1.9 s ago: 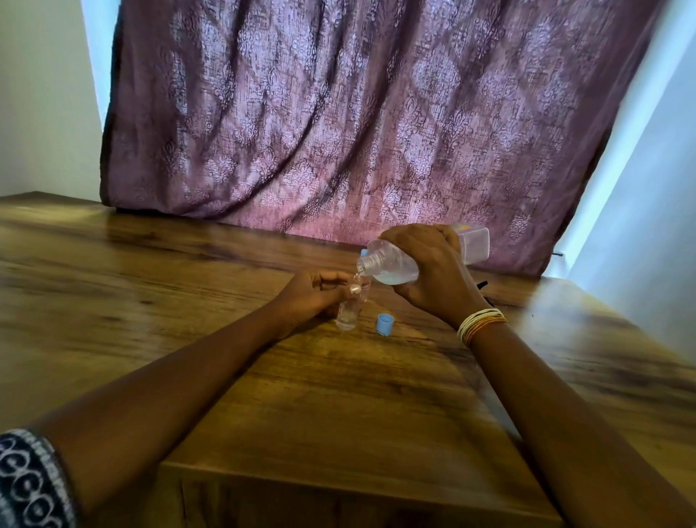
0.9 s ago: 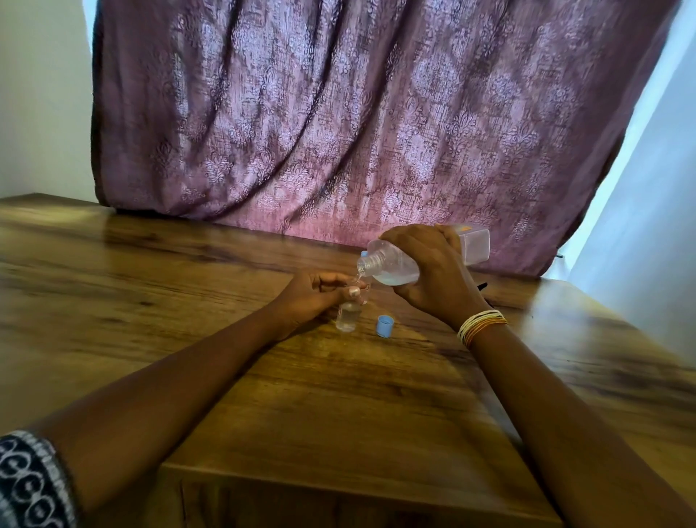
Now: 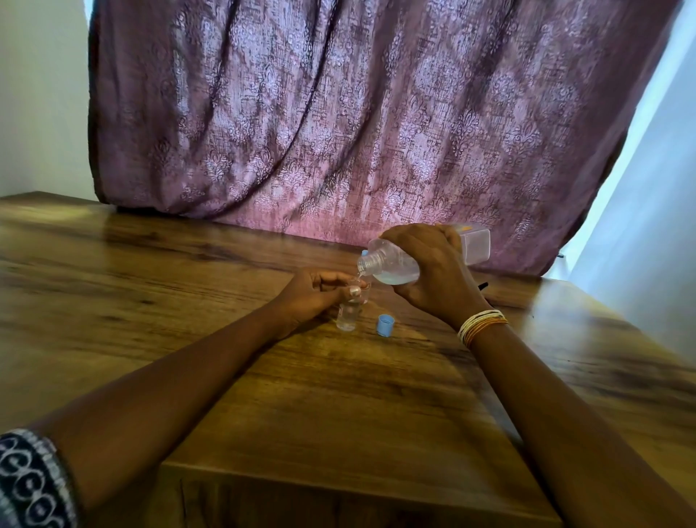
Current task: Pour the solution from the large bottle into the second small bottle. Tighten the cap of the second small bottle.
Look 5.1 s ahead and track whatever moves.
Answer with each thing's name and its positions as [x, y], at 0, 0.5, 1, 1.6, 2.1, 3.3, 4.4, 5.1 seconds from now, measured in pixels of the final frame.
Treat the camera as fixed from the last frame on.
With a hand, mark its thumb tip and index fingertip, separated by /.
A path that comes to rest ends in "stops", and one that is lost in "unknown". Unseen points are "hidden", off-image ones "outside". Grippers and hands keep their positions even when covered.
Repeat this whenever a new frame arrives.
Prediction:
large clear bottle labeled contact lens solution: [425, 255] [426, 254] [426, 254] [423, 265] [446, 265] [439, 247] stops
small blue cap: [385, 324] [385, 324] [385, 324] [385, 324] [385, 324] [386, 326] [361, 282] [362, 281]
left hand: [355, 291]/[363, 285] [356, 292]/[363, 284] [358, 292]/[365, 284] [356, 292]/[363, 284] [356, 293]/[363, 285] [357, 292]/[363, 285] [363, 312]/[365, 297] [359, 313]/[364, 300]
right hand: [385, 275]/[383, 239] [384, 276]/[383, 239] [383, 277]/[383, 239] [395, 256]/[424, 213] [444, 236]/[465, 224] [384, 327]/[395, 313] [364, 285]/[363, 270] [356, 296]/[352, 255]

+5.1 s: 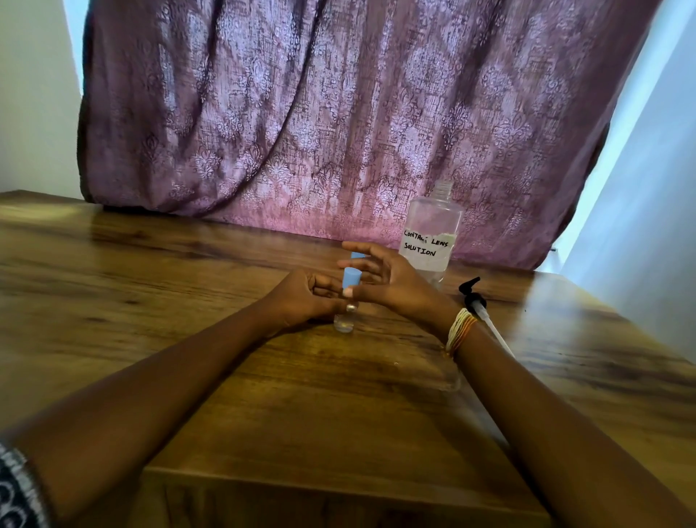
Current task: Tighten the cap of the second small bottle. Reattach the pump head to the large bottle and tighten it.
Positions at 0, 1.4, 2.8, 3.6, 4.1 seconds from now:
large clear bottle labeled contact lens solution: [428, 242] [428, 242] [434, 262] [397, 298] [395, 292]
small clear bottle: [346, 311] [336, 292] stops
small blue cap: [351, 278] [338, 265] hidden hidden hidden
black pump head with tube: [472, 296] [472, 296] [497, 265] outside outside
left hand: [350, 310]/[354, 297] [346, 295]/[340, 274] [465, 217]/[451, 212] [430, 229]/[431, 229] [424, 219]/[424, 228]
right hand: [346, 293]/[342, 252] [361, 294]/[354, 276] [469, 284]/[472, 279] [550, 14]/[556, 4] outside

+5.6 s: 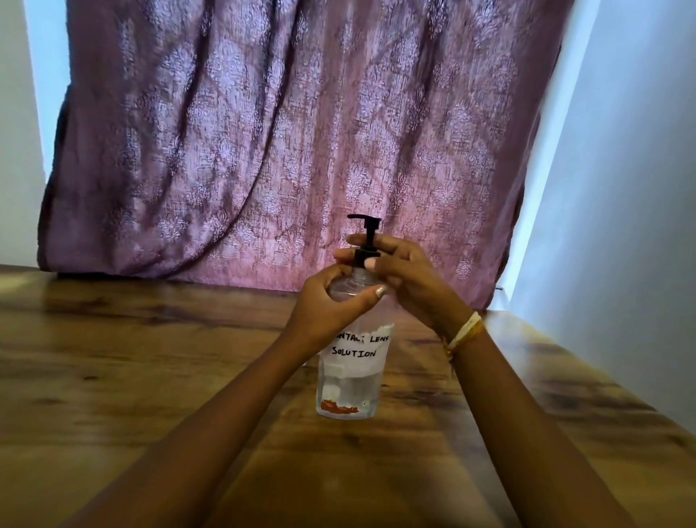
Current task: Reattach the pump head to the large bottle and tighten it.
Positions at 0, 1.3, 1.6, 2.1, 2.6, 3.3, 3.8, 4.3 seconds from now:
large clear bottle labeled contact lens solution: [356, 346] [356, 347] [355, 347] [357, 347] [359, 347] [360, 345] [366, 336] [373, 309]
black pump head with tube: [369, 241] [370, 239] [369, 243] [369, 247] [371, 247] [371, 246] [378, 245] [386, 235]
left hand: [379, 288]/[371, 274] [377, 297]/[366, 275] [375, 298]/[366, 272] [382, 299]/[366, 275] [379, 300]/[367, 275] [378, 296]/[362, 273] [322, 291]/[310, 272] [306, 357]/[297, 343]
right hand: [363, 264]/[351, 245] [356, 261]/[360, 241] [363, 264]/[356, 247] [368, 263]/[356, 246] [368, 261]/[356, 245] [356, 280]/[362, 249] [364, 346]/[360, 319] [356, 346]/[366, 321]

